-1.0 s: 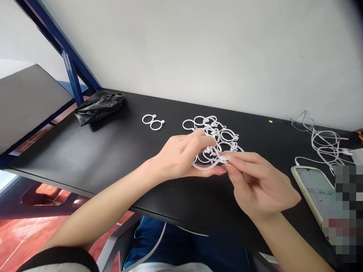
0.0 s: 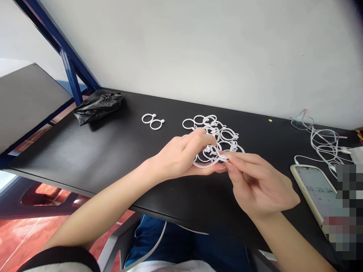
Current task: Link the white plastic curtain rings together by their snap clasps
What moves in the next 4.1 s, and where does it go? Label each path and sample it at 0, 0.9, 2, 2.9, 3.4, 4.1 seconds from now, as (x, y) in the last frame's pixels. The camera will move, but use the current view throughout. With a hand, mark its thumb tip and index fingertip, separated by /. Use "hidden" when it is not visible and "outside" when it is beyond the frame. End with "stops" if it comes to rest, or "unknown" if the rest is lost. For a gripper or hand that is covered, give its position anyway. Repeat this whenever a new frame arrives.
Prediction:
white plastic curtain ring: (205, 156) (205, 156) (202, 163) (201, 163) (202, 163) (163, 109)
left hand: (229, 169)/(216, 148) (229, 169)/(215, 148) (225, 167)/(210, 159) (219, 166)/(202, 165) (219, 167)/(203, 164) (163, 111)/(163, 121)
right hand: (224, 163)/(229, 158) (223, 163)/(226, 159) (221, 166)/(222, 163) (212, 166)/(215, 158) (213, 166)/(214, 158) (220, 159)/(219, 150)

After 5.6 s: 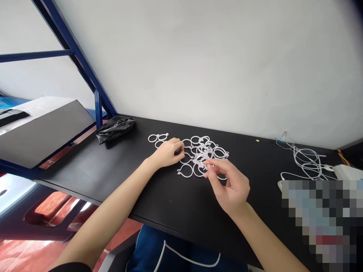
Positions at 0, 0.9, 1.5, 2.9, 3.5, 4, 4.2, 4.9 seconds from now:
white plastic curtain ring: (185, 157) (192, 157) (192, 159) (195, 177) (194, 172) stops
left hand: (182, 151)/(183, 151) (193, 154)/(192, 155) (197, 160)/(197, 153) (212, 195)/(205, 174) (208, 190)/(204, 168) (209, 187)/(202, 166) (209, 187)/(201, 167) (208, 184)/(200, 167)
right hand: (211, 168)/(207, 162) (202, 165)/(199, 159) (205, 166)/(199, 163) (216, 177)/(211, 189) (214, 176)/(206, 182) (213, 176)/(205, 179) (211, 177)/(204, 180) (209, 175)/(203, 176)

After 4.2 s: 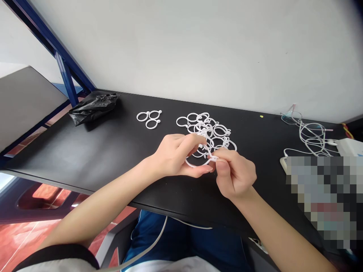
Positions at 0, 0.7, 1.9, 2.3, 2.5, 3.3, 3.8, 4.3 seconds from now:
white plastic curtain ring: (198, 156) (197, 155) (196, 154) (197, 154) (196, 153) (180, 126) (164, 127) hidden
left hand: (216, 172)/(204, 147) (214, 168)/(203, 148) (213, 167)/(202, 148) (213, 166)/(202, 148) (214, 162)/(202, 146) (186, 127)/(178, 122) (170, 126)/(162, 125) (165, 127)/(167, 122)
right hand: (218, 160)/(207, 163) (215, 157)/(207, 159) (214, 155)/(205, 160) (215, 156)/(206, 160) (216, 153)/(205, 159) (200, 152)/(197, 159) (194, 158)/(193, 164) (191, 160)/(187, 161)

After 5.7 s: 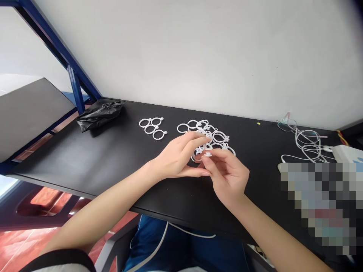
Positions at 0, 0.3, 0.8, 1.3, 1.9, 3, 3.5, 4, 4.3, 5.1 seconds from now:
white plastic curtain ring: (199, 153) (201, 155) (199, 157) (195, 155) (190, 153) (195, 143) (194, 148) (193, 150) (193, 149) (189, 151)
left hand: (209, 181)/(212, 141) (209, 164)/(215, 148) (208, 161)/(213, 154) (209, 162)/(201, 152) (207, 161)/(195, 153) (207, 156)/(204, 136) (211, 157)/(201, 140) (211, 167)/(203, 140) (207, 161)/(202, 138) (203, 157)/(197, 142)
right hand: (203, 159)/(203, 156) (206, 156)/(206, 156) (202, 158)/(209, 156) (198, 162)/(202, 166) (202, 160)/(200, 157) (207, 156)/(208, 153) (209, 158)/(207, 154) (204, 160)/(206, 153) (207, 157)/(208, 151) (205, 159)/(204, 155)

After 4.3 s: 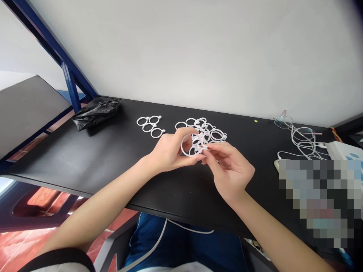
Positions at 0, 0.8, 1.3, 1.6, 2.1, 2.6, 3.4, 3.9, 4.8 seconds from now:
white plastic curtain ring: hidden hidden hidden hidden (178, 150) (177, 150) (181, 142) (158, 122) (158, 125)
left hand: (204, 158)/(200, 135) (201, 154)/(195, 139) (200, 152)/(194, 139) (200, 152)/(195, 139) (201, 152)/(194, 141) (200, 152)/(193, 141) (200, 148)/(192, 138) (165, 127)/(159, 120) (179, 136)/(183, 130)
right hand: (205, 153)/(206, 148) (203, 156)/(202, 152) (205, 155)/(200, 151) (206, 154)/(200, 151) (204, 155)/(200, 151) (205, 154)/(200, 153) (205, 153)/(201, 147) (205, 154)/(197, 150) (204, 155)/(196, 150)

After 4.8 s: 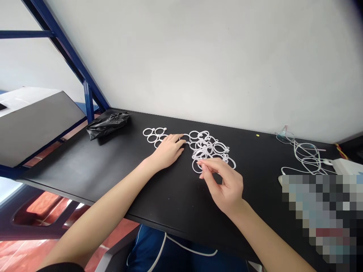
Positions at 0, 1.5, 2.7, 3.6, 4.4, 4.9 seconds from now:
white plastic curtain ring: (185, 139) (197, 162) (186, 167) stops
left hand: (183, 148)/(186, 143) (210, 178)/(201, 165) (201, 169)/(196, 163) (200, 169)/(195, 164) stops
right hand: (206, 168)/(198, 164) (210, 165)/(206, 158) (205, 170)/(202, 170) stops

